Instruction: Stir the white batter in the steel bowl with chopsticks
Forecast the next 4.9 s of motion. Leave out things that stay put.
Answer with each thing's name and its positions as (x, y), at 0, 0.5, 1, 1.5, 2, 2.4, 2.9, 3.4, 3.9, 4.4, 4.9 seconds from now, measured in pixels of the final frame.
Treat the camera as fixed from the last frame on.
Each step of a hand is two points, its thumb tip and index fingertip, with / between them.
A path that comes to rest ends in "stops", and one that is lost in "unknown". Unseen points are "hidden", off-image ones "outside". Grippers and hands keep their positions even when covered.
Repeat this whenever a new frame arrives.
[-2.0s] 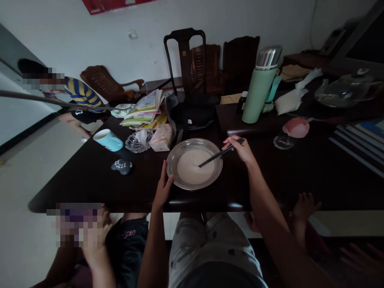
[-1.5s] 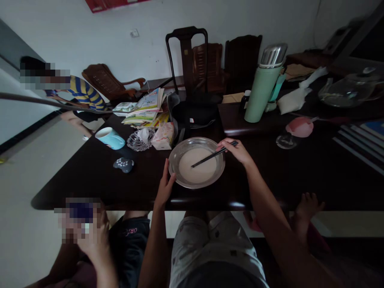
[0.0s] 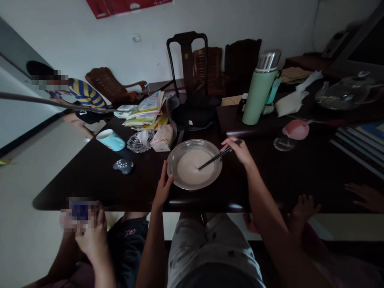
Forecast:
pair of black chopsticks: (220, 155) (212, 158) (214, 152) (220, 152) (215, 157) (213, 156) (213, 151) (220, 152) (219, 156) (210, 156) (214, 151)

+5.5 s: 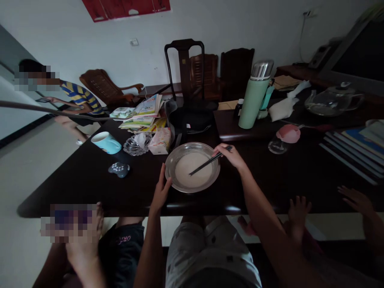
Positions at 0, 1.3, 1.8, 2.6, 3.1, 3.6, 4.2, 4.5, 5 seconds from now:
pair of black chopsticks: (211, 161) (212, 155) (219, 158) (218, 160) (211, 161) (214, 153) (218, 158) (220, 155) (216, 161)

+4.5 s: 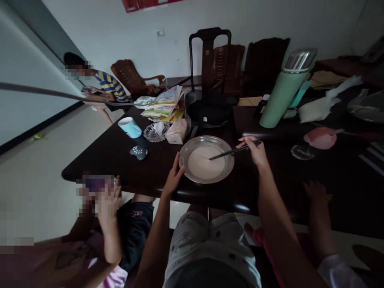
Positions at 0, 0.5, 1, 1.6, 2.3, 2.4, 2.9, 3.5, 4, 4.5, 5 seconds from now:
pair of black chopsticks: (235, 150) (230, 156) (225, 152) (231, 154) (234, 153) (226, 156) (226, 151) (230, 156) (225, 152) (235, 150) (231, 154)

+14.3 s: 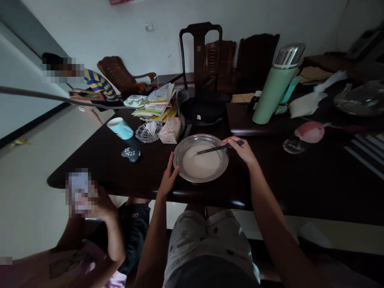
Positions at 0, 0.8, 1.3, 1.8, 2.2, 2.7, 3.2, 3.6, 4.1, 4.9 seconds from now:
pair of black chopsticks: (220, 148) (221, 147) (226, 146) (230, 149) (227, 150) (224, 151) (217, 151) (217, 151) (220, 148) (221, 147)
right hand: (229, 138)/(225, 142) (229, 138)/(225, 142) (234, 135)/(229, 140) (236, 134)/(230, 140) (234, 136)/(228, 141) (232, 137)/(227, 142) (229, 139)/(224, 143) (227, 140)/(223, 144) (229, 139)/(224, 143) (230, 138)/(226, 142)

